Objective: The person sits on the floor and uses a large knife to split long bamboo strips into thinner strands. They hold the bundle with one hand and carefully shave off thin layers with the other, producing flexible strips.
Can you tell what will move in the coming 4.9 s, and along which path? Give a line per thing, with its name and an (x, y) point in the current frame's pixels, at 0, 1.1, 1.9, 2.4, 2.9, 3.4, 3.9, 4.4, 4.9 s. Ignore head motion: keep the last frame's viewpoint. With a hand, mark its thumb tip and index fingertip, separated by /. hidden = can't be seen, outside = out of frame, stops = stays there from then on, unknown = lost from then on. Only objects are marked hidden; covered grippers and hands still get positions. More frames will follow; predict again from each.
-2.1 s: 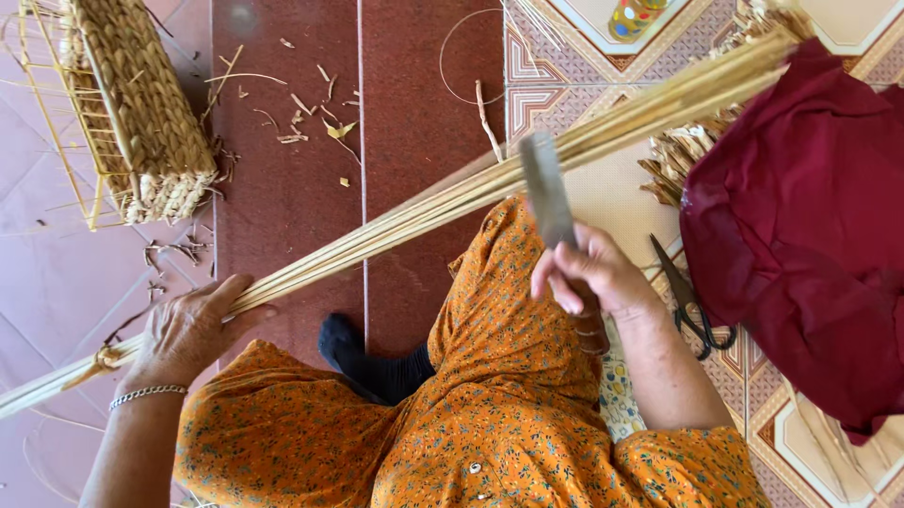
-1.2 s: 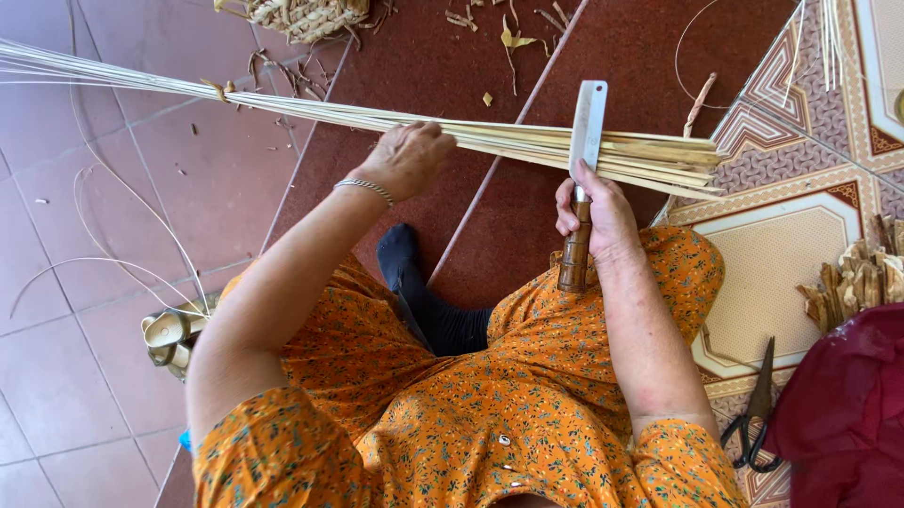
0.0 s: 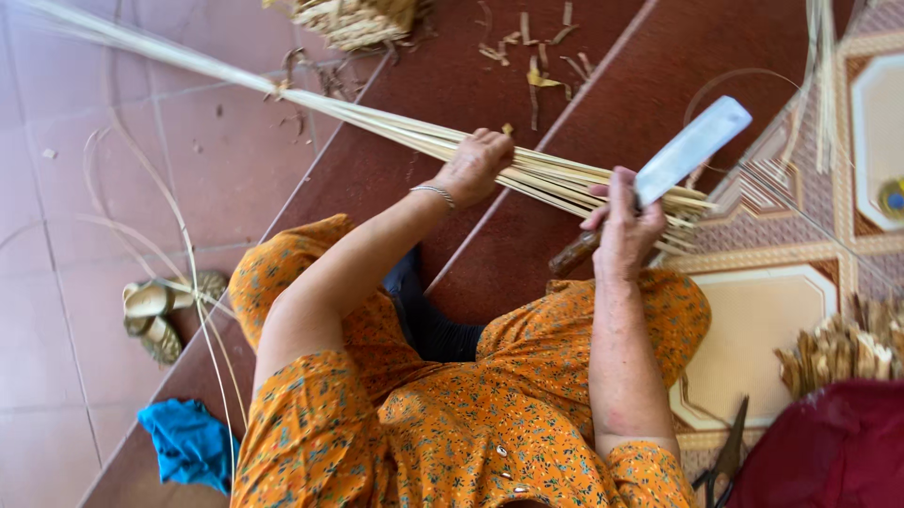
large knife with wooden handle: (650, 183) (834, 321) (735, 286) (798, 320) (881, 365) outside (755, 255) outside (675, 375)
tied bundle of bamboo strips: (381, 124) (413, 169) (412, 162) stops
long bamboo strip: hidden hidden (636, 259) (698, 282) (891, 355) (468, 201) (538, 202) (493, 200) (300, 314)
left hand: (512, 154)/(513, 154) (475, 163)/(486, 173) (577, 211)/(577, 221) (550, 218)/(563, 230) outside (469, 248)/(443, 252) (555, 199)/(556, 189) (472, 168)/(463, 164) (613, 306)/(616, 291)
right hand: (616, 180)/(616, 173) (817, 283)/(813, 286) (699, 296)/(713, 285) unknown

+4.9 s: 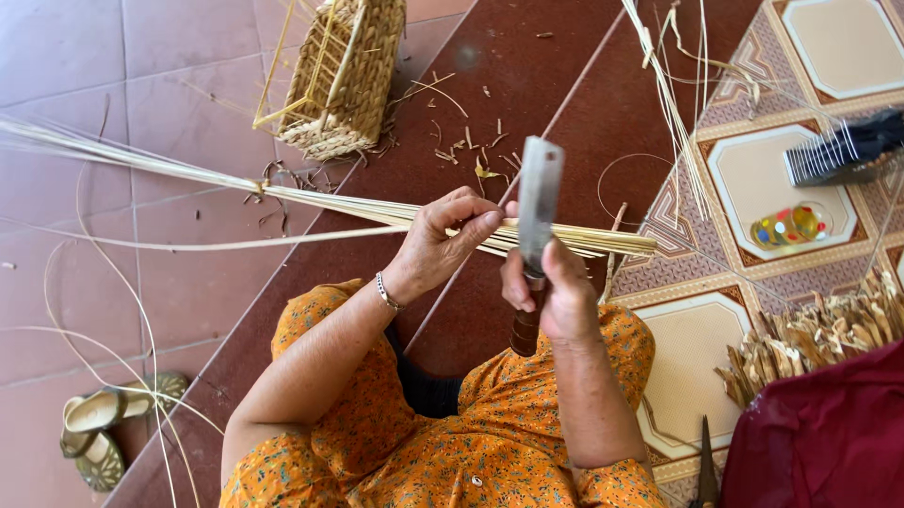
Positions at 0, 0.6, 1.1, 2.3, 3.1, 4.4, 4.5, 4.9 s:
large knife with wooden handle: (534, 247) (537, 225) (534, 211) (541, 214) (538, 216) (545, 222) (567, 217) (547, 226)
long bamboo strip: (304, 238) (295, 179) (320, 162) (327, 162) (329, 169) (344, 203) stops
left hand: (499, 225)/(501, 219) (507, 198)/(508, 189) (504, 187)/(500, 182) (511, 193)/(505, 188) (511, 202)/(503, 199) (507, 218)/(502, 216) (501, 217)/(495, 215) (505, 225)/(499, 226)
right hand: (559, 244)/(511, 210) (562, 220)/(513, 189) (558, 210)/(512, 181) (563, 216)/(518, 188) (557, 217)/(516, 197) (567, 218)/(518, 207) (585, 219)/(525, 202) (566, 229)/(516, 213)

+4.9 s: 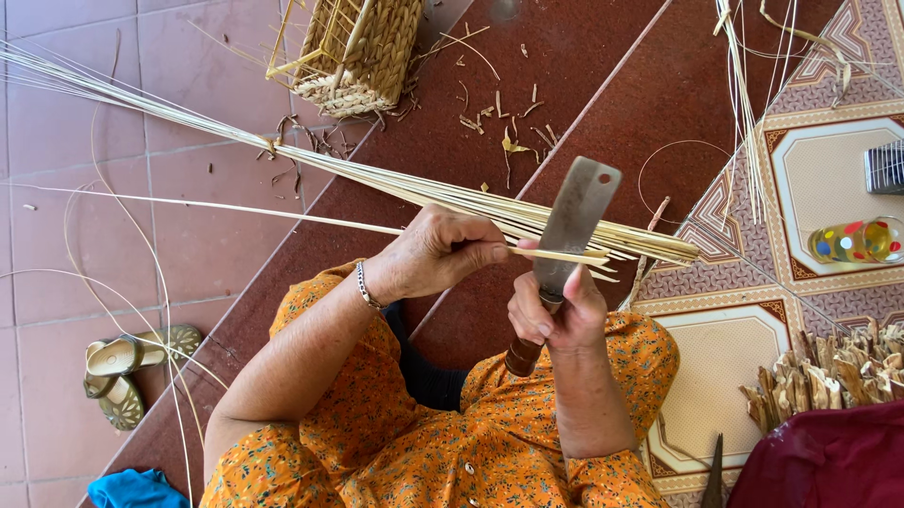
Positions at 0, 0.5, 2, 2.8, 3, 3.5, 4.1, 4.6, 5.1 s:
large knife with wooden handle: (558, 262) (526, 259) (550, 276) (554, 279) (571, 279) (667, 286) (588, 280) (575, 273) (636, 245)
long bamboo strip: (304, 217) (300, 227) (326, 247) (326, 277) (327, 259) (329, 249) (362, 259) (367, 253) (463, 231)
left hand: (504, 257)/(497, 254) (506, 252)/(504, 245) (528, 250)/(510, 210) (553, 274)/(552, 256) (524, 251)/(529, 227) (516, 235)/(517, 226) (548, 248)/(546, 218) (578, 250)/(579, 242) (413, 151)/(424, 163)
right hand: (582, 270)/(520, 241) (555, 264)/(503, 243) (573, 269)/(526, 259) (585, 262)/(537, 271) (604, 270)/(552, 260) (701, 292)/(647, 230) (618, 272)/(566, 246) (609, 263)/(562, 267) (668, 233)/(623, 211)

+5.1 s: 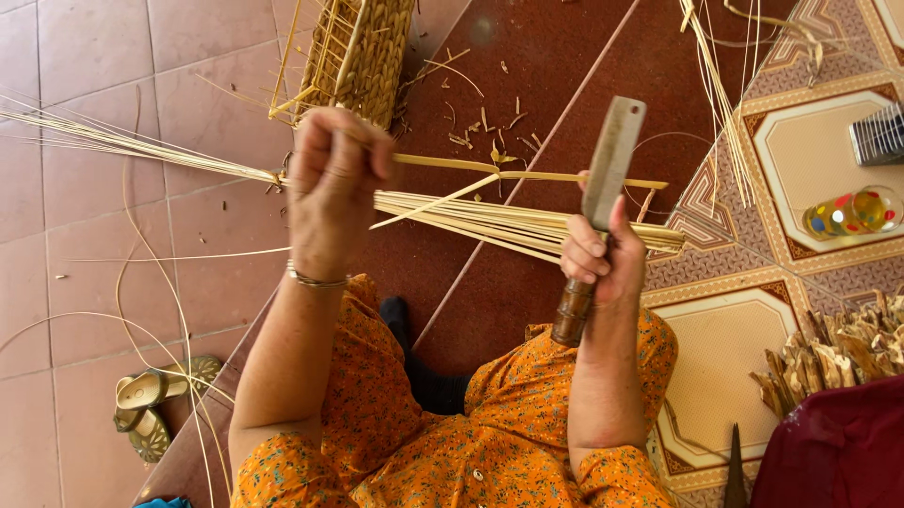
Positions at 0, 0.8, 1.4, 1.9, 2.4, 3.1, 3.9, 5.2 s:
large knife with wooden handle: (597, 216) (736, 232) (523, 242) (524, 257) (562, 222) (679, 208) (493, 224) (617, 204)
long bamboo strip: (417, 212) (442, 147) (568, 206) (578, 200) (478, 160) (369, 99) (522, 160) (291, 118)
thin split bamboo strand: (565, 176) (624, 158) (643, 201) (650, 199) (618, 181) (611, 147) (645, 179) (659, 172)
left hand: (345, 132)/(357, 142) outside/(14, 77) (486, 34)/(550, 50) (559, 211)/(557, 194) (406, 118)/(434, 135) outside (472, 141)/(451, 62) outside
right hand: (626, 201)/(581, 185) (781, 223)/(753, 193) (547, 217)/(508, 205) (534, 222)/(518, 240) (590, 195)/(549, 178) (716, 187)/(686, 156) (506, 195)/(485, 199) (644, 179)/(608, 169)

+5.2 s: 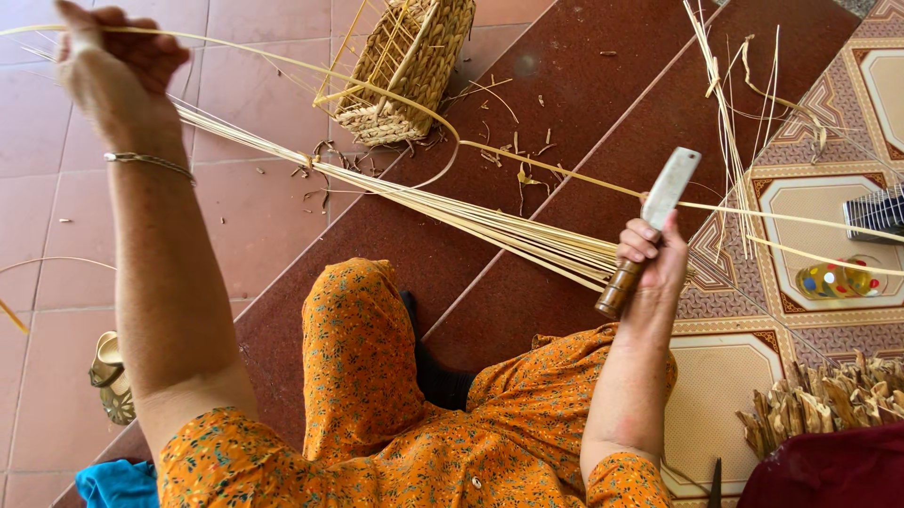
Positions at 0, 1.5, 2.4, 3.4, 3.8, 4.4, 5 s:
large knife with wooden handle: (648, 230) (540, 216) hidden (551, 254) (568, 215) (579, 210) (451, 242)
long bamboo strip: (381, 92) (578, 201) (499, 464) (469, 317) (453, 329) (462, 348) (449, 321)
thin split bamboo strand: (692, 206) (730, 211) hidden (493, 247) (578, 194) (592, 190) (473, 187)
left hand: outside/(119, 11) (515, 145)/(513, 95) (341, 398)/(342, 356) (402, 272)/(386, 266) (396, 251)/(375, 249) (394, 228)/(381, 229) (377, 193)/(366, 201)
right hand: (677, 210)/(644, 197) (567, 208)/(516, 201) (434, 473)/(395, 435) (582, 246)/(528, 241) (593, 204)/(549, 202) (604, 193)/(568, 185) (463, 221)/(426, 217)

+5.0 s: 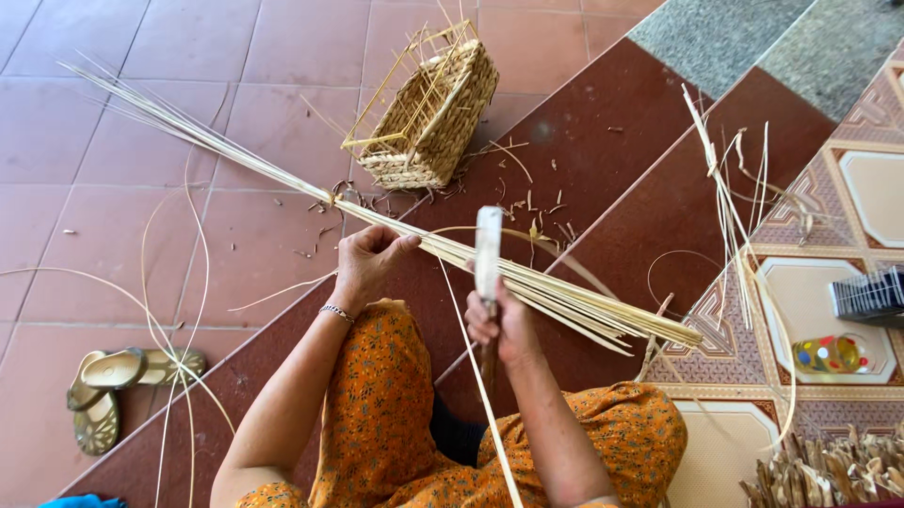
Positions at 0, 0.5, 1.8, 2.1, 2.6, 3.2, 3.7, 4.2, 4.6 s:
large knife with wooden handle: (486, 294) (493, 314) (491, 269) (495, 272) (520, 271) (482, 317) (519, 338) (574, 323) (639, 320)
long bamboo strip: (477, 374) (491, 394) (481, 355) (461, 342) (445, 326) (259, 418) (398, 364) (445, 264) (426, 246)
thin split bamboo strand: (551, 247) (603, 259) (565, 278) (595, 269) (664, 241) (633, 382) (749, 376) stops
left hand: (415, 239)/(401, 245) (426, 247)/(409, 255) (438, 251)/(440, 249) (420, 257)/(421, 249) (377, 223)/(378, 220) (221, 317)/(102, 268) (500, 457)/(536, 457) (275, 232)/(275, 232) (173, 197)/(170, 187)
right hand: (502, 274)/(461, 266) (515, 300)/(466, 279) (502, 231)/(465, 227) (501, 230)/(469, 228) (526, 228)/(498, 222) (486, 306)/(467, 308) (522, 327)/(498, 312) (592, 342)/(554, 295) (663, 320)/(624, 286)

